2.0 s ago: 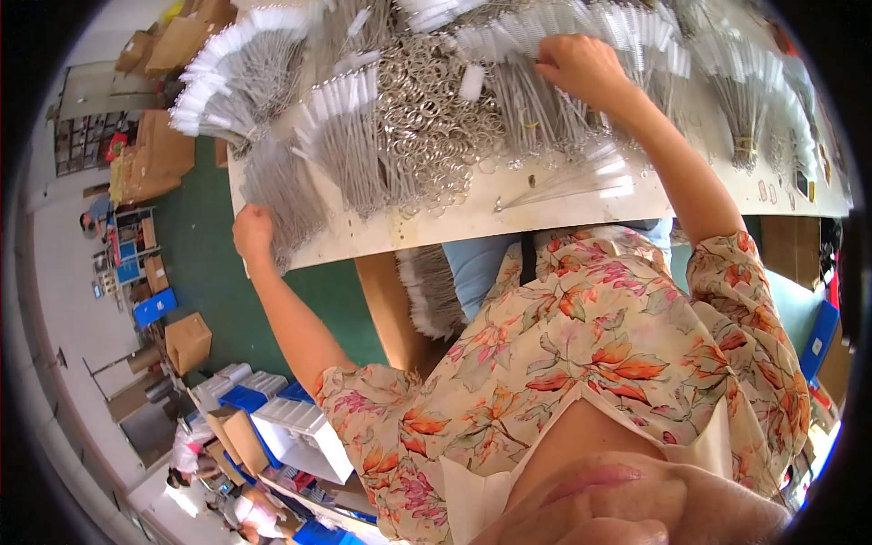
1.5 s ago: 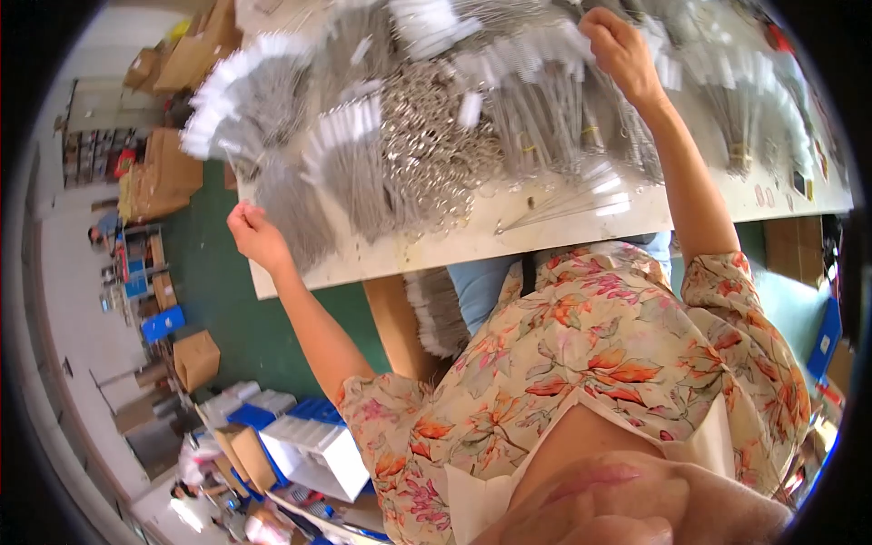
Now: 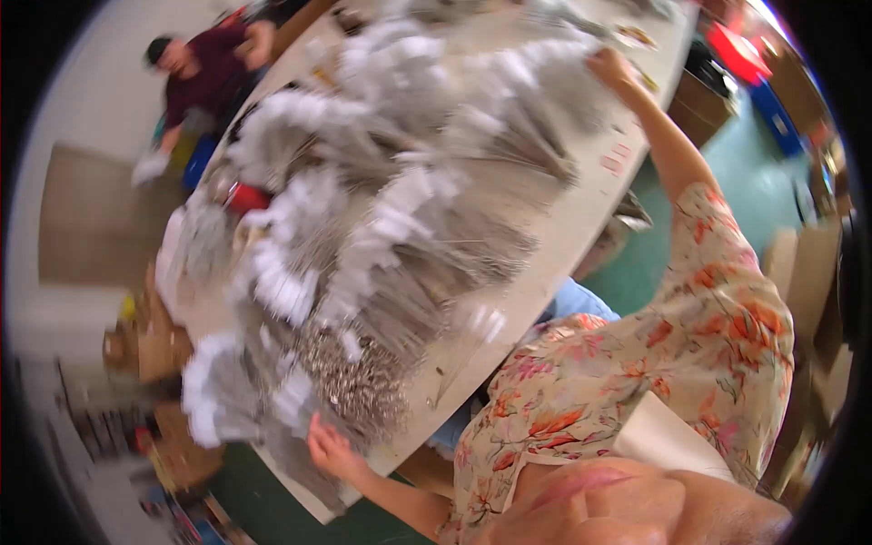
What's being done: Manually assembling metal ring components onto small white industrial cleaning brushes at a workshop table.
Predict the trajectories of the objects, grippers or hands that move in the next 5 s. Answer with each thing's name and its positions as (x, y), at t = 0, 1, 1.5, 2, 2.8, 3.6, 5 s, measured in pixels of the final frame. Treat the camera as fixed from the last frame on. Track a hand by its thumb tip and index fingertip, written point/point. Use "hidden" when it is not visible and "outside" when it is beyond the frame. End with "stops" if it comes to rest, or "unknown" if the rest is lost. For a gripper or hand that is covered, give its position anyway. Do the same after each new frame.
white brushes on a metal ring: (470, 343) (470, 343) (470, 343) (470, 343) (470, 343) (473, 366) (382, 430)
bunch of white wire brushes: (297, 402) (358, 431) (349, 350) (436, 400) (570, 304) (618, 265) (431, 402)
left hand: (312, 426)/(315, 414) (346, 391)/(334, 390) (370, 406)/(312, 404) (429, 421)/(413, 408) (464, 388)/(453, 375) (441, 417)/(428, 416) (355, 452)/(337, 438)
right hand: (589, 60)/(594, 62) (344, 402)/(324, 385) (347, 335)/(345, 348) (434, 401)/(444, 401) (518, 350)/(522, 347) (564, 302)/(566, 302) (400, 432)/(399, 425)

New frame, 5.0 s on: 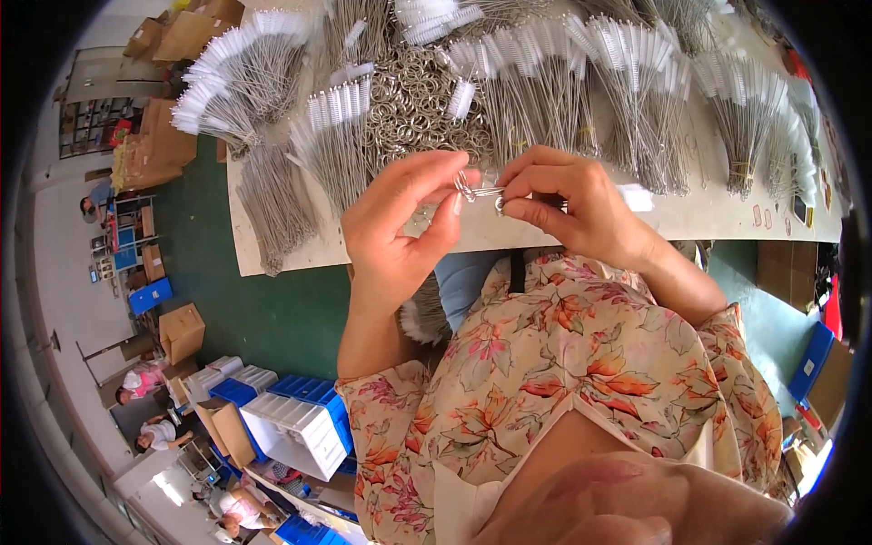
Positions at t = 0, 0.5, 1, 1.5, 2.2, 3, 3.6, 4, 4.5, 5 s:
white brushes on a metal ring: (480, 192) (449, 184) (442, 184) (449, 174) (451, 194) (392, 280) (406, 320) (418, 288) hidden hidden
bunch of white wire brushes: (565, 202) (471, 193) (451, 189) (459, 179) (454, 199) (397, 286) (406, 320) (418, 288) hidden hidden
left hand: (456, 192)/(462, 158) (432, 194)/(413, 151) (424, 183)/(417, 138) (431, 175)/(423, 130) (406, 176)/(417, 166) (335, 275)/(352, 261) (430, 279)/(430, 277) (458, 293)/(453, 286) (264, 128)/(271, 118) (234, 71)/(225, 79)
right hand: (519, 207)/(519, 199) (452, 170)/(450, 175) (461, 185)/(460, 187) (465, 150)/(459, 164) (469, 184)/(459, 184) (392, 284)/(389, 275) (470, 251)/(470, 247) (465, 253)/(465, 250) (494, 176)/(491, 171) outside

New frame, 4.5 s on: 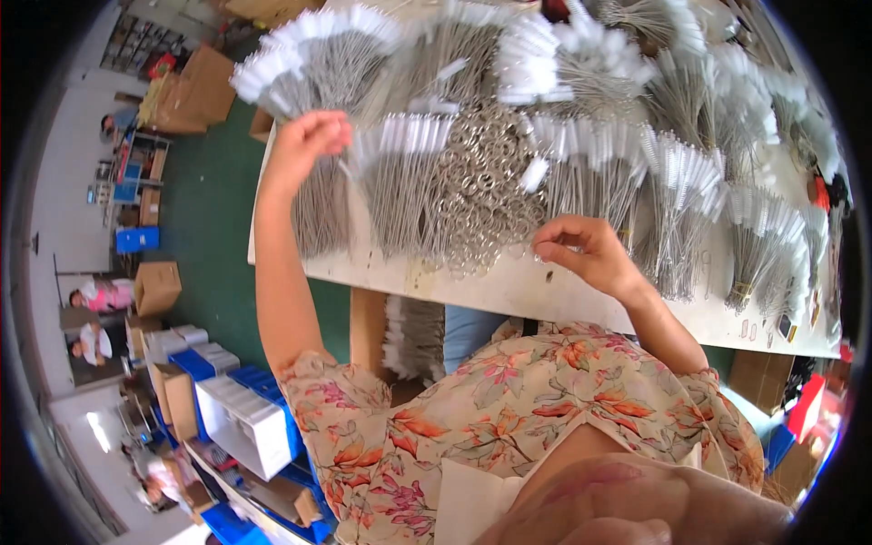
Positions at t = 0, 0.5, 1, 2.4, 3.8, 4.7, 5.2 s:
bunch of large white brushes: hidden hidden (370, 2) (387, 56) (281, 225) (311, 203) (313, 223)
left hand: (332, 127)/(340, 119) (312, 55)/(301, 58) (354, 26)/(347, 35) (379, 116)/(403, 101) (299, 261)/(313, 241) (329, 242)/(345, 226) (331, 258)/(345, 244)
right hand: (541, 252)/(538, 246) (663, 107)/(661, 103) (582, 35)/(587, 38) (669, 75)/(678, 81) (652, 37)/(658, 42) (733, 60)/(738, 67) (774, 76)/(771, 82)

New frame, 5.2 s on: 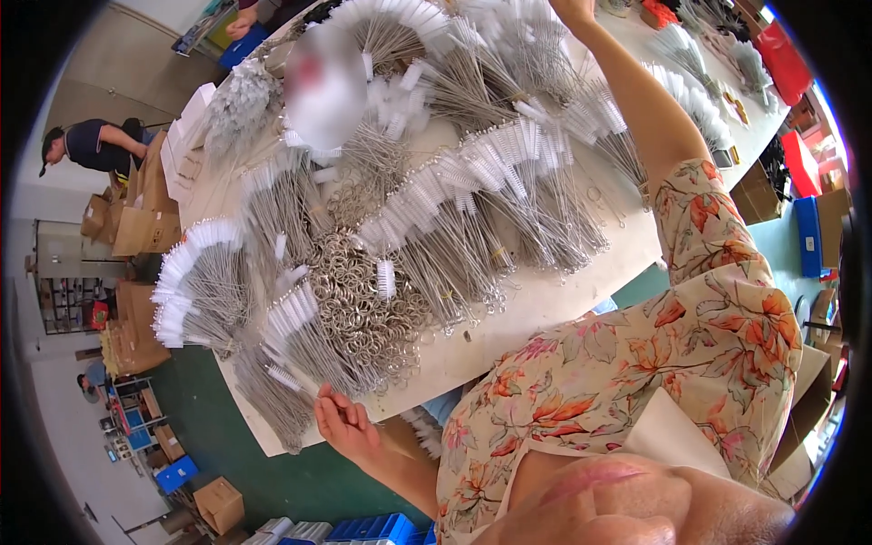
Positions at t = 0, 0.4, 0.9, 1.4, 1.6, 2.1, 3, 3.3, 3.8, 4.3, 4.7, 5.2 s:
bunch of large white brushes: (296, 386) (310, 382) (322, 362) (364, 331) (440, 327) (489, 294) (551, 257) (499, 296) (515, 326) (558, 286) (583, 271) (444, 341)
metal ring: hidden hidden hidden hidden hidden hidden hidden (422, 301) (444, 349) (469, 347) (487, 347) (426, 352)
left hand: (322, 400)/(325, 385) (333, 401)/(339, 386) (340, 369)/(347, 355) (362, 302)/(358, 295) (407, 292)/(394, 291) (468, 350)/(394, 291) (371, 303)/(365, 300) (410, 307)/(405, 303) (429, 353)/(425, 341) (462, 338)/(466, 326) (482, 336)/(486, 325) (424, 375)/(399, 347)
right hand: outside (441, 76)/(445, 69) (423, 7)/(424, 10) (378, 289)/(364, 279) (390, 256)/(382, 272) (436, 342)/(434, 338) (495, 307)/(498, 303) (447, 316)/(447, 312) (460, 380)/(452, 375) (507, 361)/(488, 353) (529, 352)/(509, 343) (446, 357)/(440, 353)

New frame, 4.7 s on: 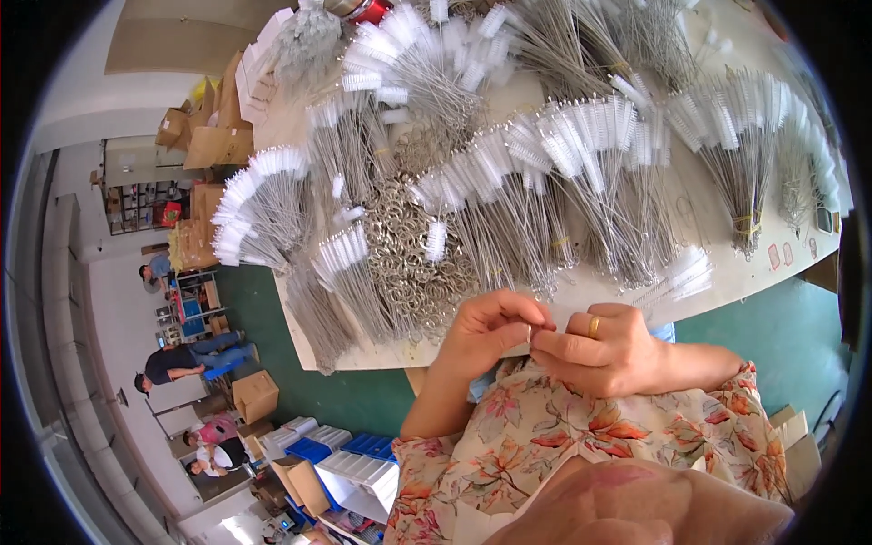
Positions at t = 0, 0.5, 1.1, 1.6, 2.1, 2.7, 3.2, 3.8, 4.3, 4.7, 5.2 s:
bunch of large white brushes: (647, 293) (482, 328) (450, 337) (449, 341) (492, 333) (543, 302) (553, 297) stops
metal ring: (530, 332) (464, 327) (454, 326) (443, 327) (450, 322) (451, 305) (489, 329) stops
bunch of thin white brushes: hidden hidden hidden hidden hidden hidden hidden hidden hidden (326, 220) (360, 234)
left hand: (524, 329)/(532, 319) (456, 352)/(437, 322) (439, 350)/(426, 327) (425, 343)/(421, 320) (434, 344)/(422, 323) (417, 320)/(424, 304) (311, 306)/(313, 311) (314, 276)/(313, 274) (348, 271)/(346, 275) (338, 264)/(334, 248) (363, 265)/(377, 258)
right hand: (565, 359)/(546, 347) (478, 347)/(475, 340) (446, 348)/(450, 341) (447, 354)/(452, 352) (451, 328)/(445, 322) (501, 321)/(478, 322) (515, 289)/(509, 283) (497, 158)/(503, 149) (631, 117)/(633, 107) (637, 141)/(641, 138) (807, 110)/(810, 114)

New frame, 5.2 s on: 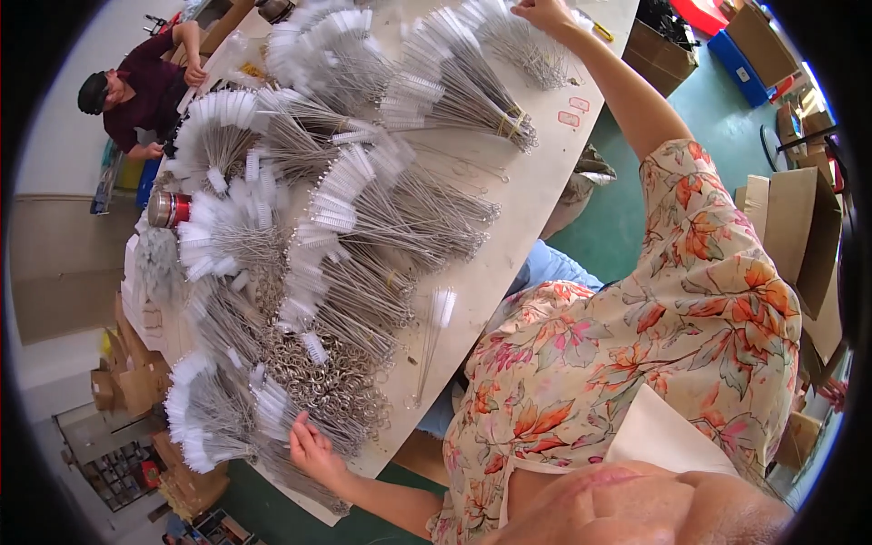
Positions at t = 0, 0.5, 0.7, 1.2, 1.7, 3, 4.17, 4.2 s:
bunch of large white brushes: (433, 338) (433, 338) (433, 338) (433, 338) hidden (414, 386) (388, 386) (389, 386)
metal ring: (413, 402) (413, 402) (413, 402) (413, 402) hidden (385, 407) (357, 407) (356, 407)
bunch of thin white brushes: (277, 402) (275, 397) (259, 379) (356, 431) (366, 371) (412, 386) (372, 409) (374, 407)
left hand: (294, 424)/(302, 413) (298, 411)/(306, 399) (298, 392)/(305, 375) (319, 368)/(303, 370) (381, 378)/(287, 375) (383, 412)/(378, 403) (362, 410)/(335, 401) (361, 410)/(335, 400)
right hand: (513, 5)/(519, 5) outside outside (321, 335)/(308, 330) (360, 365)/(366, 372) (408, 388)/(405, 387) (370, 406)/(365, 401) (371, 405)/(366, 400)

